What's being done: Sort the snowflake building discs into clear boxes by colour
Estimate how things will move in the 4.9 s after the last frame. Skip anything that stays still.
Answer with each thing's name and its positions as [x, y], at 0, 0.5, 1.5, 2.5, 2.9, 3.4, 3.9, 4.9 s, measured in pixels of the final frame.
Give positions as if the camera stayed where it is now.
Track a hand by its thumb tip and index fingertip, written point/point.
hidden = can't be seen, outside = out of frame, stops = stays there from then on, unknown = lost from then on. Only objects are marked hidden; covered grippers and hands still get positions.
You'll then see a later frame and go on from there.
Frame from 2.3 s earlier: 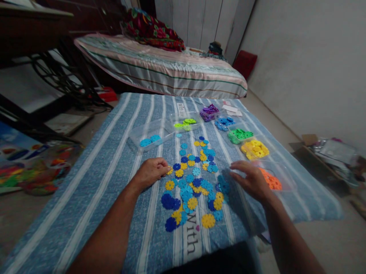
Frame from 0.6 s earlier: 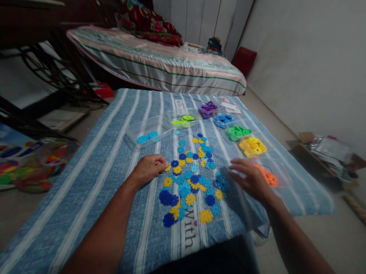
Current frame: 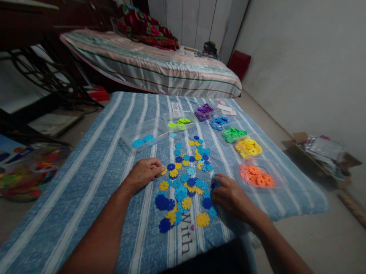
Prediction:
yellow snowflake disc: [198, 190] [198, 190] [198, 190] [198, 190] [200, 191] [215, 171] hidden hidden
right hand: [216, 198]/[214, 198] [240, 160]/[239, 162] [202, 205]/[200, 198] [209, 188]/[207, 183] [200, 195]/[199, 188] [220, 170]/[217, 172] [212, 177]/[209, 175] [195, 188]/[191, 184]

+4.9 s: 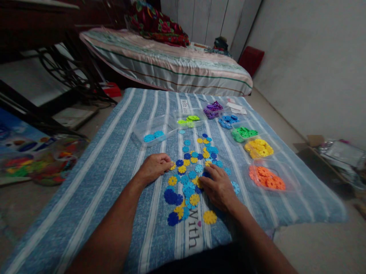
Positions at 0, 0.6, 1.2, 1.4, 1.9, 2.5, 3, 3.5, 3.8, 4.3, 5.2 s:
yellow snowflake disc: hidden [214, 167] [215, 166] [215, 166] [220, 163] hidden hidden hidden hidden hidden hidden
yellow snowflake disc: [208, 164] [208, 164] [208, 164] [208, 164] [208, 164] [208, 164] [206, 163] [209, 161] [224, 154] hidden hidden
right hand: [202, 184]/[198, 180] [218, 169]/[214, 165] [218, 170]/[216, 166] [216, 171]/[217, 167] [223, 164]/[220, 167] [222, 160]/[219, 160] [208, 167]/[207, 166] [211, 163]/[209, 166] [228, 154]/[225, 158] [221, 155]/[220, 154] [207, 158]/[207, 162]

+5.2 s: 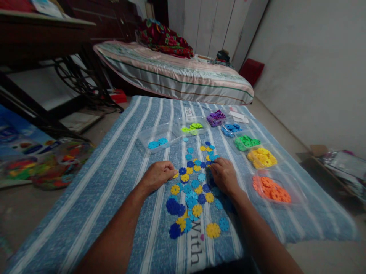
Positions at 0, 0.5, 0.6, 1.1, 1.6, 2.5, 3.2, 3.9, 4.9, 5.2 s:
yellow snowflake disc: [209, 165] [266, 150] [262, 154] hidden hidden hidden hidden hidden hidden hidden
yellow snowflake disc: [209, 197] [209, 197] [209, 197] [209, 197] [209, 197] [209, 197] [208, 200] [220, 182] hidden hidden
right hand: [211, 167]/[210, 171] [263, 149]/[261, 149] [259, 152]/[258, 152] [200, 190]/[200, 188] [199, 191]/[199, 190] [245, 166]/[243, 167] [207, 206]/[204, 197] [223, 187]/[219, 187] [198, 217]/[197, 208] [199, 216]/[199, 211]

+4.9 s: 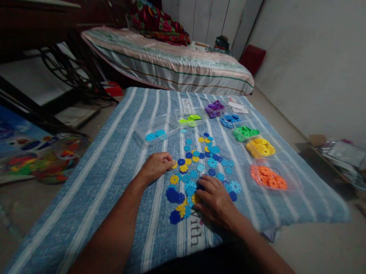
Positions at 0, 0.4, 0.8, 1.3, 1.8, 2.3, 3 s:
yellow snowflake disc: [195, 199] [196, 201] [234, 161] hidden hidden hidden hidden
yellow snowflake disc: [211, 216] [211, 216] [211, 216] [211, 216] [209, 216] [208, 204] hidden
right hand: [196, 205]/[195, 196] [197, 203]/[197, 199] [237, 160]/[238, 163] [226, 192]/[223, 188] [211, 219]/[209, 213] [210, 206]/[207, 206] [241, 168]/[238, 166]

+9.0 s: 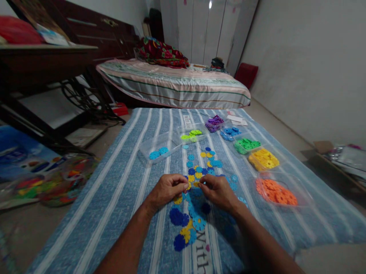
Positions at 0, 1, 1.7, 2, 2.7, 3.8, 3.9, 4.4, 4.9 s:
left hand: [188, 186]/[187, 188] [179, 176]/[178, 173] [184, 180]/[185, 176] [182, 177]/[183, 175] [182, 177]/[182, 173] [172, 171]/[175, 169] [169, 170]/[172, 168] [165, 169]/[167, 168] [165, 169]/[167, 168]
right hand: [201, 183]/[199, 187] [205, 184]/[202, 185] [200, 179]/[198, 176] [199, 179]/[200, 178] [219, 164]/[217, 167] [202, 176]/[202, 175] [204, 176]/[204, 177] [195, 171]/[196, 172] [202, 165]/[201, 170]

